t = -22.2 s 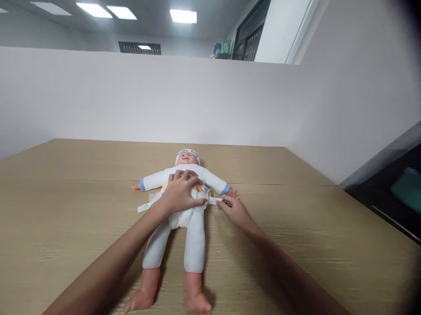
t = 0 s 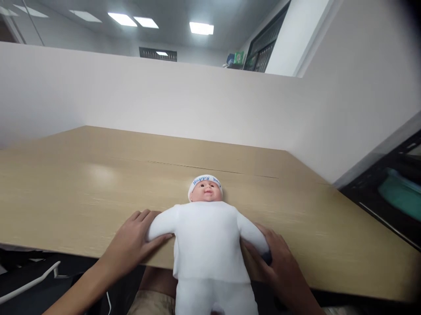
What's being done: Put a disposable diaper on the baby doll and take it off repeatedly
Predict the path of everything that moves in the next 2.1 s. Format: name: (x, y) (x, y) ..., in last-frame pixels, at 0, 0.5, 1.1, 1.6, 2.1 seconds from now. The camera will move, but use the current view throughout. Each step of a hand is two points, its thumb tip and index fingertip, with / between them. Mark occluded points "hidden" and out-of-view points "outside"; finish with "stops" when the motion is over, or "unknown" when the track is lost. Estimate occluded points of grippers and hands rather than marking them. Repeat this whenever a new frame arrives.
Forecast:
baby doll in white outfit: (209, 258) (202, 201) (201, 172) (201, 161) (202, 161)
left hand: (170, 231)/(165, 217) (176, 189)/(164, 185) (180, 164)/(171, 163) (183, 157)/(175, 154) (174, 152)/(173, 153)
right hand: (248, 241)/(249, 225) (231, 196)/(233, 191) (223, 168)/(226, 167) (221, 161)/(225, 160) (228, 160)/(228, 162)

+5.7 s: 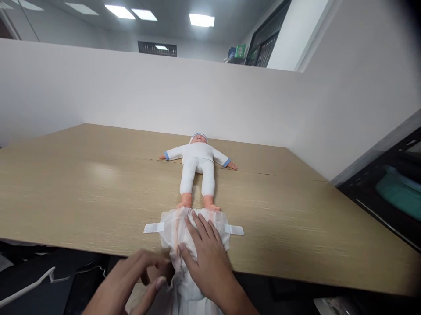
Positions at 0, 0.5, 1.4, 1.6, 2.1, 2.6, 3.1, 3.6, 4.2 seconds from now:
baby doll in white outfit: (198, 161) (198, 161) (197, 154) (194, 147) (193, 144) (191, 144) (196, 154) stops
white disposable diaper: (192, 254) (192, 250) (193, 231) (194, 228) (193, 207) (193, 188) (194, 181) (194, 181) (195, 177)
right hand: (182, 245)/(184, 217) (184, 246)/(184, 218) (185, 230)/(187, 204) (183, 207)/(185, 190) unknown

